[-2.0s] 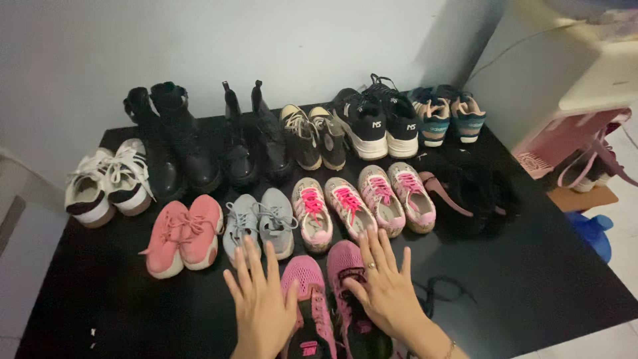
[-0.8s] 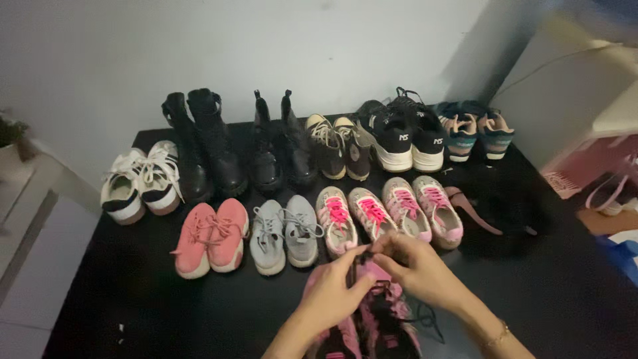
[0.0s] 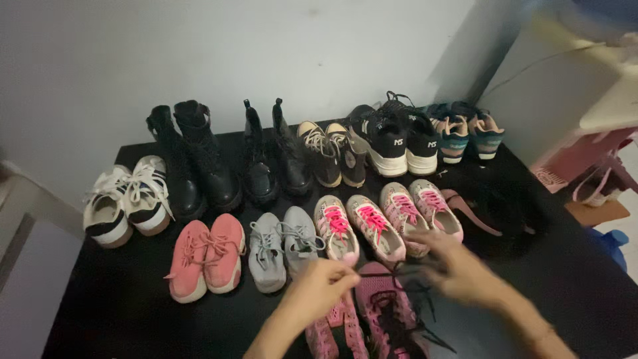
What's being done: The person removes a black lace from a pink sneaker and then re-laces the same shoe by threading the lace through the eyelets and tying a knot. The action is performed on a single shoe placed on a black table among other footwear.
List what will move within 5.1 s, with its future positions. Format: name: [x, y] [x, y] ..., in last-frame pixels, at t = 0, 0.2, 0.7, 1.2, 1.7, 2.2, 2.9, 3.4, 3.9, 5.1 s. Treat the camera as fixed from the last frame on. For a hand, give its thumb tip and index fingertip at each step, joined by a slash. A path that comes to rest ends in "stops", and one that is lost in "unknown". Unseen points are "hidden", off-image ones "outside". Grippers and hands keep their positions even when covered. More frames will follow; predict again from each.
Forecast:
black shoelace: [411, 291] [420, 330] [425, 294] [417, 294] [416, 297] [416, 296] [415, 294] [417, 297] [401, 302] [378, 284]
pink mesh sneaker: [335, 327] [335, 327] [335, 327] [332, 316] [334, 317] [334, 318] [330, 317] [326, 318] [318, 317] [312, 327]
left hand: [356, 279]/[353, 281] [359, 275]/[353, 283] [340, 281]/[331, 261] [331, 326]/[332, 319] [334, 327]/[329, 315] [339, 323]/[334, 314] [330, 321]/[329, 310] [324, 317]/[322, 312] [281, 308]/[282, 308] [203, 250]/[207, 241]
right hand: [415, 271]/[401, 231] [358, 289]/[348, 273] [345, 285]/[339, 284] [349, 314]/[347, 309] [358, 317]/[352, 314] [350, 314]/[350, 308] [337, 317]/[336, 291] [328, 326]/[332, 287] [330, 322]/[330, 290] [427, 249]/[418, 243]

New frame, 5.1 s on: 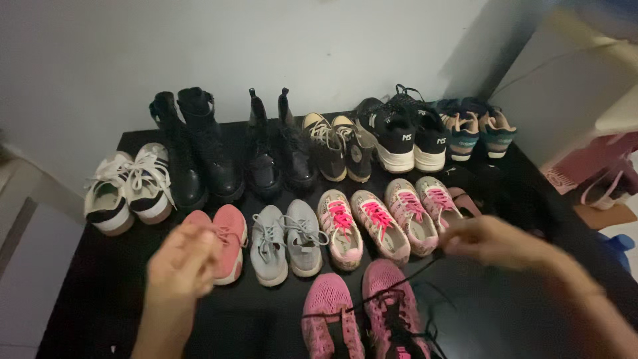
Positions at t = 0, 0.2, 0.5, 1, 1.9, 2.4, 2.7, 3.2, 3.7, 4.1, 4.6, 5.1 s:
black shoelace: [394, 284] [408, 277] [423, 289] [369, 256] [369, 285] [323, 302] [314, 277] [319, 281] [306, 300] [302, 295] stops
pink mesh sneaker: [332, 321] [332, 321] [332, 321] [332, 321] [332, 321] [332, 321] [332, 321] [323, 332] [325, 335] [327, 341] [328, 339] [331, 337]
left hand: [213, 240]/[217, 231] [324, 317]/[334, 299] [403, 283]/[384, 245] [268, 269]/[282, 276] [351, 275]/[354, 267] [318, 290]/[310, 269] [307, 270]/[291, 257] [323, 338]/[315, 319] [325, 342]/[316, 339] [338, 324]/[301, 320] [329, 334]/[301, 321] [316, 327]/[307, 328]
right hand: [443, 250]/[433, 242] [481, 227]/[474, 226] [408, 248]/[395, 241] [477, 247]/[478, 254] [357, 263]/[359, 258] [317, 261]/[319, 241] [315, 295]/[321, 294] [319, 304]/[325, 300] [313, 317]/[312, 307] [322, 315]/[319, 307] [318, 317]/[312, 310] [308, 315]/[315, 306]

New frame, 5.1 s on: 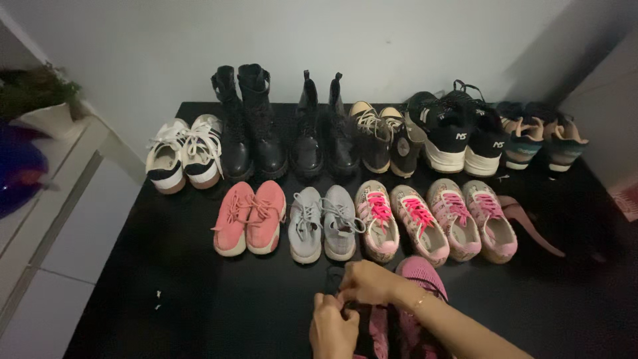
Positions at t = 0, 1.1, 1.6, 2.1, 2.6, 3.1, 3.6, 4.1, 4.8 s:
black shoelace: [336, 281] [350, 294] [349, 291] [350, 293] [365, 295] [376, 290] [395, 287] [345, 279] [372, 299]
pink mesh sneaker: [369, 322] [356, 311] [357, 310] [358, 312] [369, 312] [386, 316] stops
left hand: [348, 313]/[338, 312] [343, 302]/[337, 299] [344, 300]/[339, 305] [345, 302]/[340, 301] [347, 298]/[343, 295] [362, 282]/[353, 285] [390, 326]/[395, 313] [343, 274]/[343, 284] [358, 338]/[349, 330]
right hand: [341, 300]/[348, 293] [354, 309]/[351, 297] [356, 309]/[350, 294] [358, 305]/[362, 300] [388, 348]/[385, 338] [405, 321]/[402, 309] [408, 280]/[410, 272] [367, 263]/[360, 237] outside/[480, 305]

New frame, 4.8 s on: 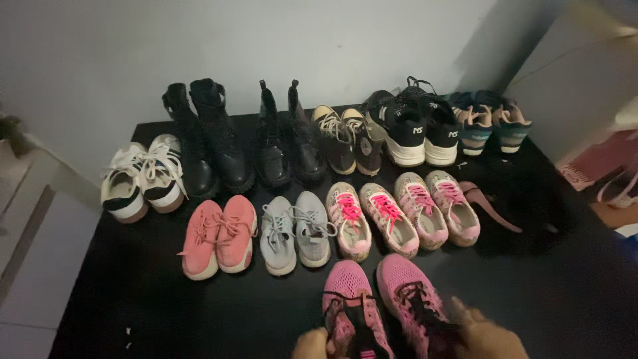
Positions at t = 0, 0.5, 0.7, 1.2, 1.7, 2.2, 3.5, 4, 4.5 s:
black shoelace: [349, 298] [368, 267] [365, 260] [401, 250] [349, 280] [327, 258] [354, 289] [354, 292] [360, 285]
left hand: [339, 339]/[330, 333] [360, 248]/[370, 246] [350, 227]/[356, 222] [366, 268]/[371, 260] [320, 268]/[326, 273] [277, 209]/[293, 215] [368, 333]/[368, 335] [347, 310]/[357, 314] [342, 299]/[350, 301]
right hand: [455, 342]/[449, 290] [352, 271]/[344, 263] [378, 239]/[367, 239] [386, 250]/[376, 255] [418, 259]/[411, 246] [382, 325]/[380, 317] [401, 280]/[382, 287] [379, 337]/[377, 348] unknown

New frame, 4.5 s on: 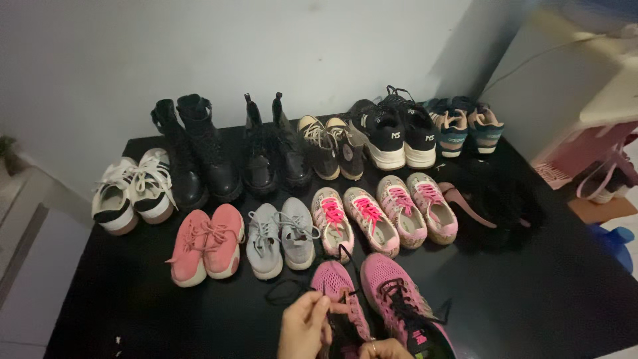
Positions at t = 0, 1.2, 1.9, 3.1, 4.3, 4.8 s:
black shoelace: [344, 284] [346, 273] [329, 265] [329, 283] [322, 182] [330, 259]
pink mesh sneaker: hidden [337, 312] [327, 314] [329, 310] [327, 305] [324, 297]
left hand: [327, 298]/[335, 299] [310, 291]/[323, 293] [328, 213]/[339, 219] [309, 275]/[304, 282] [325, 77]/[348, 86] [404, 260]/[406, 252]

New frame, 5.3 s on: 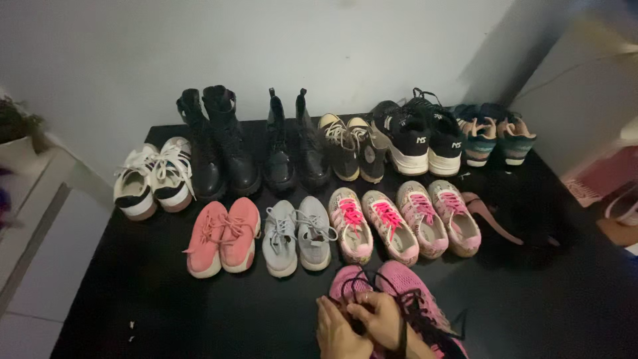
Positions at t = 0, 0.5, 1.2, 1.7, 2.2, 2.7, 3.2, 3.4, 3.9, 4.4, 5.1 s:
black shoelace: [364, 287] [365, 288] [362, 318] [362, 311] [355, 317] [354, 309] [368, 290] [353, 296] [364, 281] [356, 299] [360, 301]
left hand: [369, 322]/[320, 297] [347, 312]/[314, 303] [339, 315]/[313, 303] [343, 321]/[336, 304] [353, 347]/[355, 348] [363, 355]/[349, 323] [278, 304]/[287, 312] [316, 303]/[322, 307] [314, 284]/[324, 283] [337, 276]/[331, 264] [351, 311]/[336, 305]
right hand: [351, 308]/[358, 314] [353, 322]/[354, 316] [368, 349]/[372, 342] [389, 335]/[394, 334] [393, 352]/[380, 339] [363, 341]/[361, 334] [404, 290]/[400, 287] [376, 306]/[365, 279] [405, 276]/[401, 271] [437, 235]/[428, 232] [368, 304]/[365, 304]

